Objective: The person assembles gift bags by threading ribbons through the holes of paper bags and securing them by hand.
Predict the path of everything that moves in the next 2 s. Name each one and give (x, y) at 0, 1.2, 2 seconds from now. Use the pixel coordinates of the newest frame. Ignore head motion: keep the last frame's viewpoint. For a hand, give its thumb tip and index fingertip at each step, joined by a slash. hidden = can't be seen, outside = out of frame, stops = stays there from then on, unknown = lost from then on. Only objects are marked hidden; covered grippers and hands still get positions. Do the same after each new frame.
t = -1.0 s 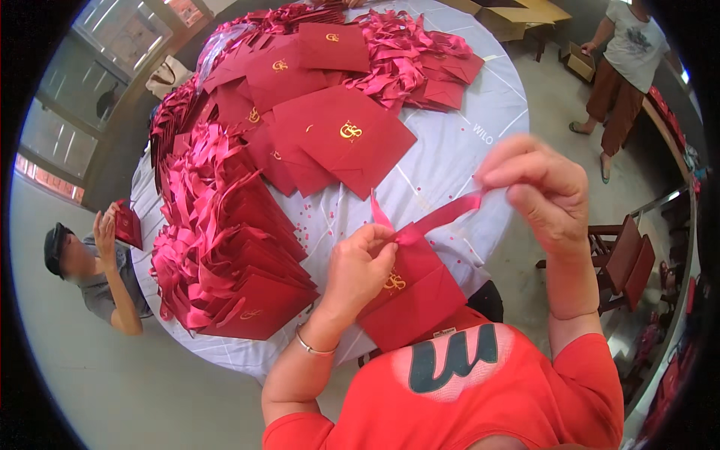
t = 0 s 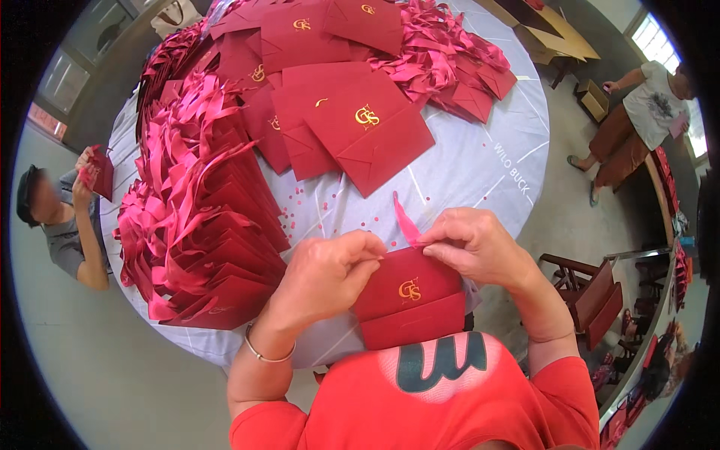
left hand: (372, 264)/(375, 255) (378, 262)/(388, 266) (386, 273)/(395, 246)
right hand: (430, 249)/(425, 240) (431, 242)/(425, 236) (437, 235)/(433, 228)

